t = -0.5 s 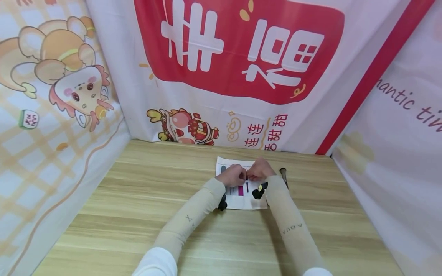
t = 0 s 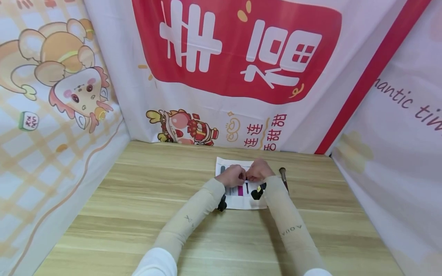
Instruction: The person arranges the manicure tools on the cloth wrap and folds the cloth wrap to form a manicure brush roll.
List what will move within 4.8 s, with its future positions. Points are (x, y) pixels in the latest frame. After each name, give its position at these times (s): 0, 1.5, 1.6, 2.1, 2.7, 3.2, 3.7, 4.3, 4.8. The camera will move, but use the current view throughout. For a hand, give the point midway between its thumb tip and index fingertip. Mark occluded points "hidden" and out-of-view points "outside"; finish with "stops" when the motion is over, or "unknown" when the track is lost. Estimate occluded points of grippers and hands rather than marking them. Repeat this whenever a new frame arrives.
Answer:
large brush with dark red handle: (285, 179) (285, 182) (285, 182) (280, 171) (256, 159) (250, 165) (250, 173) (250, 175) (250, 180)
right hand: (245, 176) (282, 181) (282, 181) (279, 169) (253, 158) (247, 166) (250, 172) (250, 169) (248, 173)

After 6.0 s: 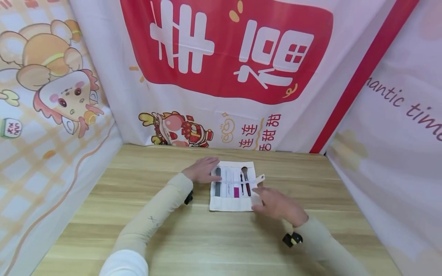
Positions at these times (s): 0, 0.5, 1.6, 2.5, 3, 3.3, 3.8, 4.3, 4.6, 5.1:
white cloth wrap: (233, 186) (234, 186) (235, 184) (235, 183) (235, 183) (235, 182) (235, 179) stops
left hand: (217, 169) (216, 172) (208, 210) (205, 199) (206, 197) (206, 194) (207, 183) (208, 176) stops
right hand: (248, 196) (243, 212) unknown

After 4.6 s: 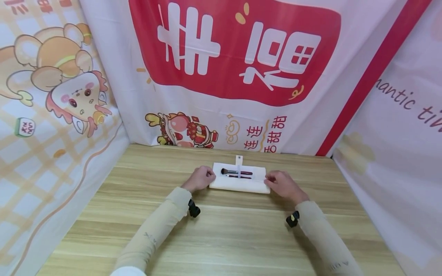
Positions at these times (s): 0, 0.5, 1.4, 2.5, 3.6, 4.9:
white cloth wrap: (240, 179) (239, 179) (239, 179) (238, 197) stops
left hand: (212, 177) (212, 177) (221, 187) (219, 204) (219, 187) (225, 194)
right hand: (260, 180) (251, 188) (249, 191) (249, 208) (250, 189) (233, 177)

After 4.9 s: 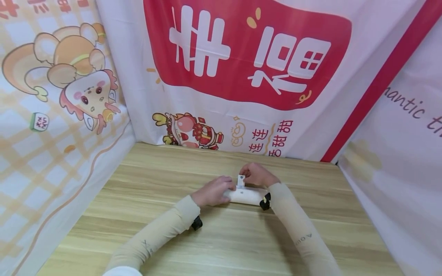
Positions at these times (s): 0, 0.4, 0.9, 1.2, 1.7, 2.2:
right hand: (238, 179) (239, 179) (239, 183) (239, 186) (239, 189) (241, 196)

